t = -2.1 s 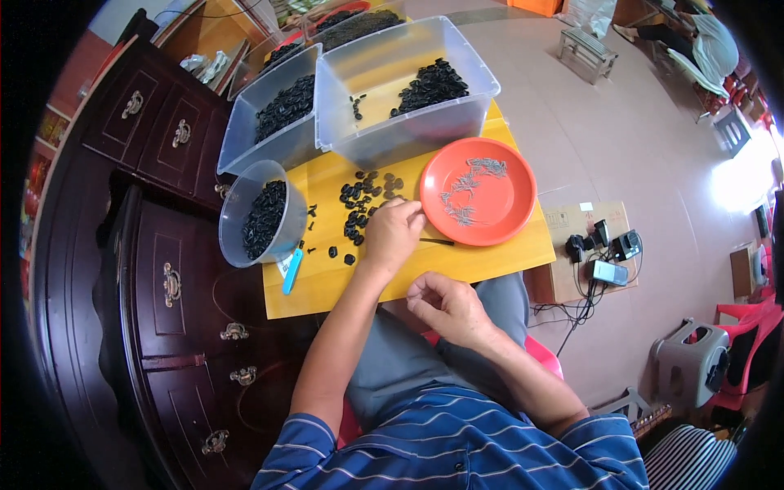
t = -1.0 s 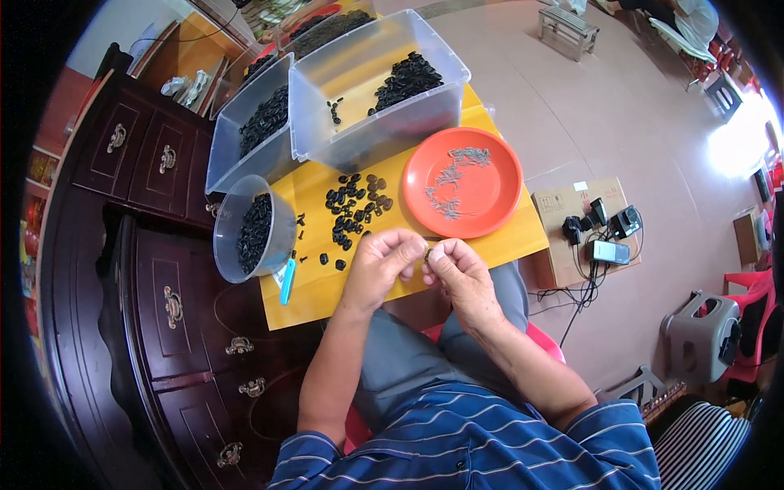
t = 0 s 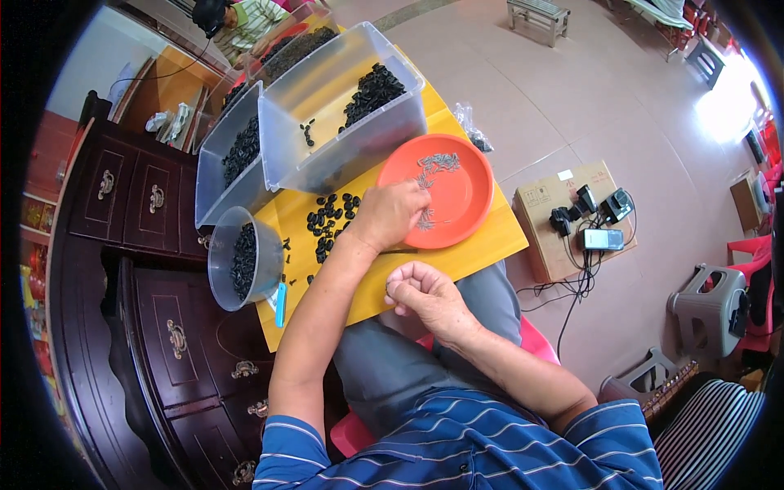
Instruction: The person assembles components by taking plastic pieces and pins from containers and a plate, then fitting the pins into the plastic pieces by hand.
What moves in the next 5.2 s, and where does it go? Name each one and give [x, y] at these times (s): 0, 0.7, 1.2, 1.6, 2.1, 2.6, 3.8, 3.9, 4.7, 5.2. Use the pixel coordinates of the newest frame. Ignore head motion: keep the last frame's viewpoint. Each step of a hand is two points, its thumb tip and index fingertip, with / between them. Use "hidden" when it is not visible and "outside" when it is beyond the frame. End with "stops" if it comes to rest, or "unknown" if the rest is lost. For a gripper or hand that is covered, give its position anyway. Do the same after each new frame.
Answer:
small black plastic piece: hidden hidden [395, 279] [393, 283] [393, 285] [394, 285] [399, 276] [398, 276] [402, 273] [409, 267]
small metal pin: hidden hidden [387, 270] [384, 286] [385, 289] [387, 288] hidden hidden hidden hidden
left hand: [419, 210]/[421, 207] [414, 205]/[414, 197] [377, 274]/[378, 271] [378, 288]/[371, 266] [378, 290]/[373, 270] [379, 290]/[373, 270] [341, 266]/[337, 252] [345, 263]/[341, 251] [363, 287]/[366, 281] [436, 322]/[434, 315]
right hand: [392, 283]/[391, 283] [392, 286]/[391, 284] [399, 278]/[399, 275] [399, 288]/[397, 280] [397, 291]/[395, 283] [398, 291]/[396, 283] [404, 275]/[404, 271] [404, 276]/[404, 272] [408, 276]/[408, 270] [414, 270]/[412, 264]

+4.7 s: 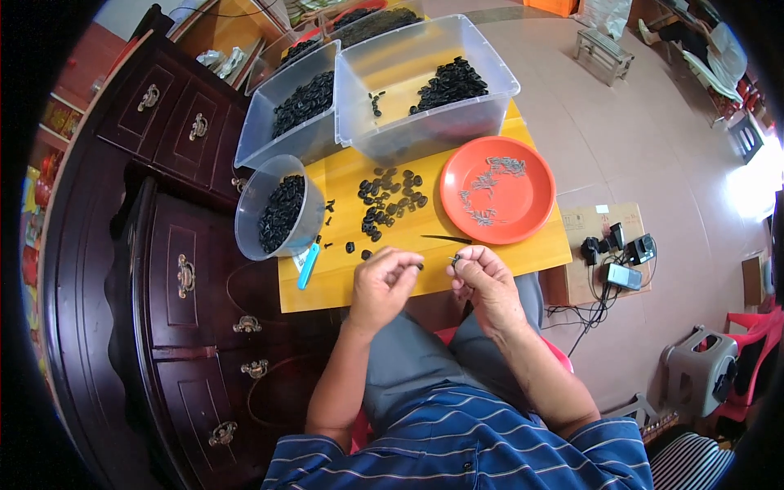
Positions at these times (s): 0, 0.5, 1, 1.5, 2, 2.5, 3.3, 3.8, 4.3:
small black plastic piece: [456, 260] [461, 255] [446, 266] [439, 274] stops
black oval plastic cap: [420, 266] [420, 270] [421, 276] [421, 274] [425, 273] [430, 274] [432, 275] stops
left hand: [410, 266]/[413, 260] [476, 314]/[477, 307] [422, 283]/[418, 267] [419, 279]/[422, 262] [422, 278]/[424, 261] [424, 275]/[431, 263] [429, 274]/[437, 264] [439, 284]/[440, 257] [444, 287]/[442, 260]
right hand: [462, 263]/[461, 258] [465, 259]/[464, 253] [453, 268]/[452, 262] [442, 280]/[442, 272] [444, 278]/[443, 270] [440, 280]/[438, 275] [440, 277]/[435, 278] [447, 269]/[442, 273] [451, 267]/[444, 273]

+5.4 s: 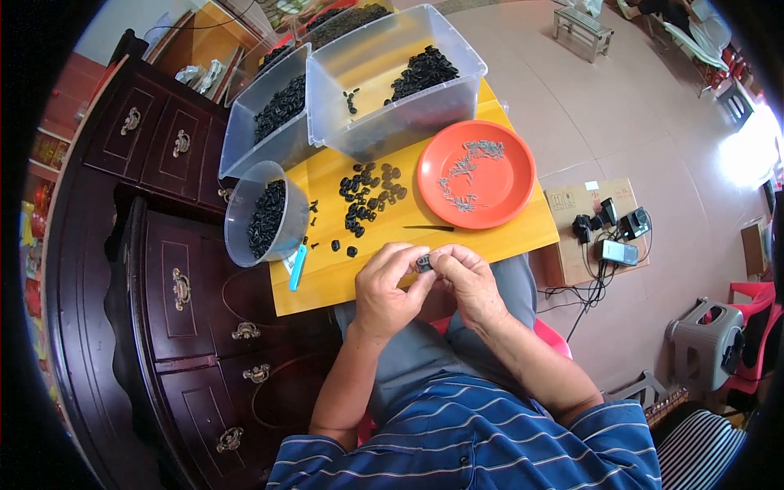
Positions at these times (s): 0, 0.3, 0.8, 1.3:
small black plastic piece: [424, 263] [422, 265] [422, 266] [395, 274]
black oval plastic cap: [423, 261] [421, 262] [421, 266] [394, 274]
left hand: [429, 272]/[425, 252] [428, 272]/[423, 255] [420, 268]/[421, 255] [397, 283]/[393, 267]
right hand: [436, 255]/[429, 262] [435, 258]/[428, 264] [434, 259]/[429, 265] [416, 289]/[415, 288]

